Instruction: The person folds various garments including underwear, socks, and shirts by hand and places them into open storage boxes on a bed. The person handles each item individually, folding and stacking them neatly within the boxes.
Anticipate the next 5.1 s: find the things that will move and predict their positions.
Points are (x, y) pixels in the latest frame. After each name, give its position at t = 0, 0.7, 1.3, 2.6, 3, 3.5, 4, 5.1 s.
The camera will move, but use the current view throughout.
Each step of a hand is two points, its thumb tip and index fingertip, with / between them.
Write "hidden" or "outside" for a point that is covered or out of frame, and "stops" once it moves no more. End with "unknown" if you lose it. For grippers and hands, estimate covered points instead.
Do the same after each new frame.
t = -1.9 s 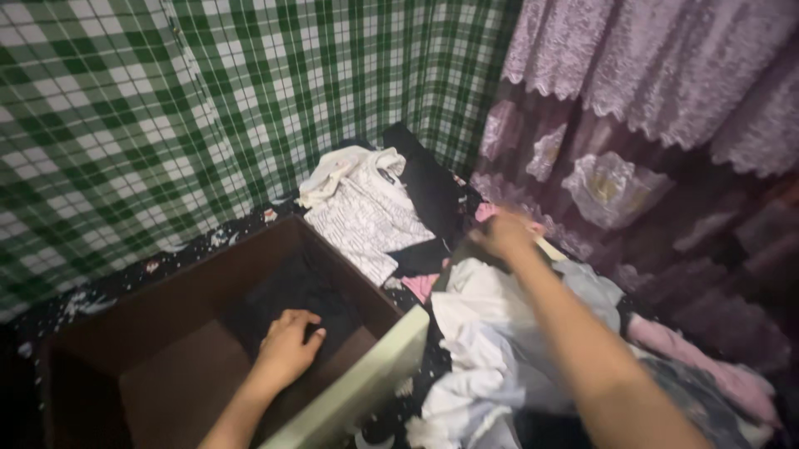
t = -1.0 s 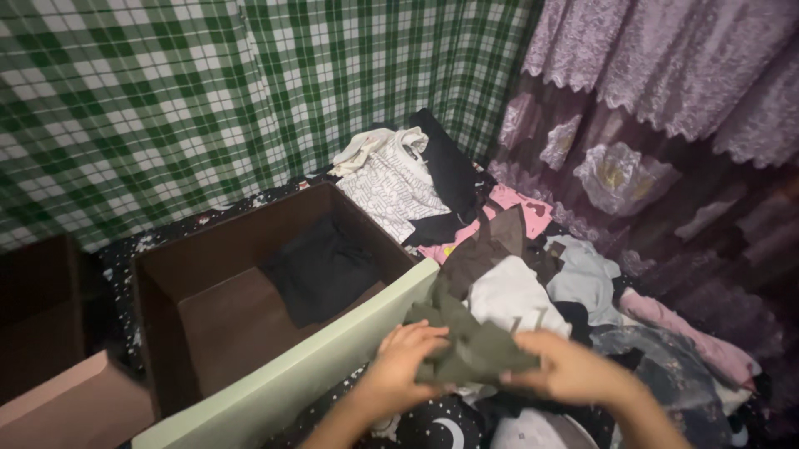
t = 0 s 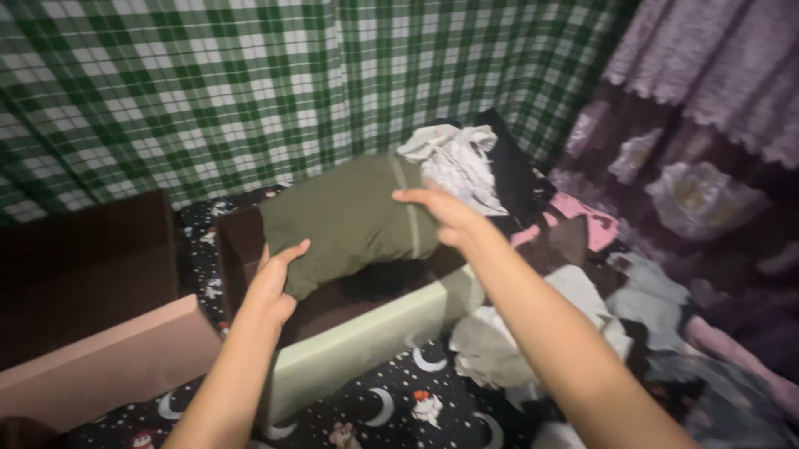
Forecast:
olive green garment: (350, 222) (297, 252) (288, 260) (283, 266) stops
brown garment: (562, 249) (562, 249) (562, 249) (538, 245) (567, 206) (464, 242) (375, 247) (302, 281)
left hand: (306, 250)/(296, 235) (287, 281)/(292, 253) (292, 299)/(304, 256) (517, 278)/(484, 251) (556, 219)/(543, 202) (455, 253)/(460, 245) (338, 239)/(371, 241) (261, 285)/(281, 287)
right hand: (401, 200)/(397, 187) (322, 242)/(332, 222) (316, 251)/(318, 235) (560, 260)/(557, 258) (640, 189)/(624, 187) (508, 239)/(498, 220) (427, 233)/(412, 227) (311, 238)/(291, 241)

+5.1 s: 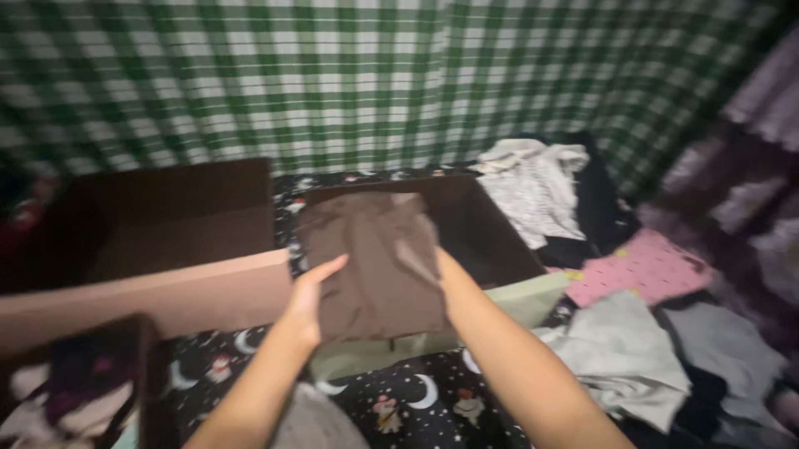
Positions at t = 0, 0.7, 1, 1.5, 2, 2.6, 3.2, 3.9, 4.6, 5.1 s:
olive green garment: (349, 248) (349, 248) (349, 248) (349, 248) (349, 248) (349, 248) (348, 247) (362, 173) (354, 246) (352, 239)
brown garment: (372, 266) (383, 228) (378, 235) (385, 260) (402, 233) (441, 219) (422, 211) (371, 241) hidden hidden
left hand: (340, 261)/(356, 267) (333, 225)/(358, 229) (346, 227)/(365, 230) (353, 245)/(374, 253) (372, 219)/(389, 226) (421, 211)/(431, 215) (400, 272)/(394, 241) (354, 163)/(356, 158) (359, 279)/(374, 258) (402, 280)/(418, 245)
right hand: (391, 226)/(369, 226) (417, 207)/(386, 201) (420, 209)/(385, 210) (412, 239)/(399, 249) (430, 176)/(405, 187) (469, 227)/(468, 214) (443, 219)/(445, 201) (408, 231)/(403, 226) (421, 251)/(418, 249) (547, 220)/(545, 211)

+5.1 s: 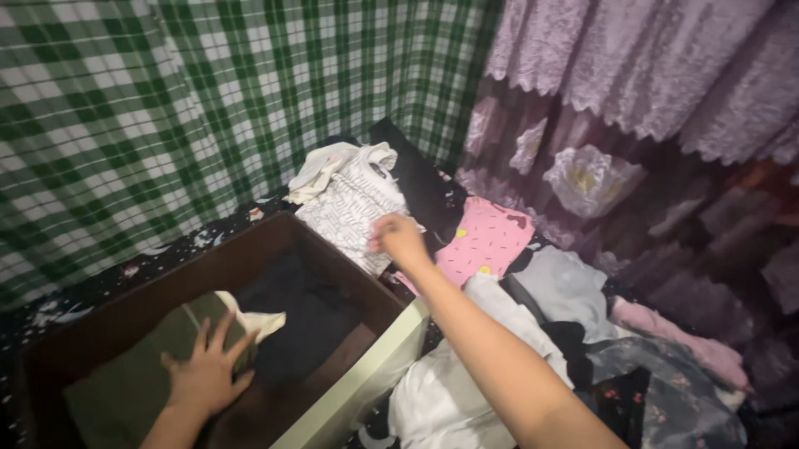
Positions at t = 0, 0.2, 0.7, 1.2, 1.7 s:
black garment with gray seam: (416, 248) (416, 248) (416, 230) (364, 360) outside
left hand: (248, 384)/(252, 330) (256, 381)/(266, 334) (274, 354)/(277, 328) (314, 332)/(309, 308) (302, 421)/(274, 381)
right hand: (383, 236)/(378, 228) (431, 235)/(430, 237) (440, 206)/(436, 205) (401, 287)/(402, 279) outside/(320, 414)

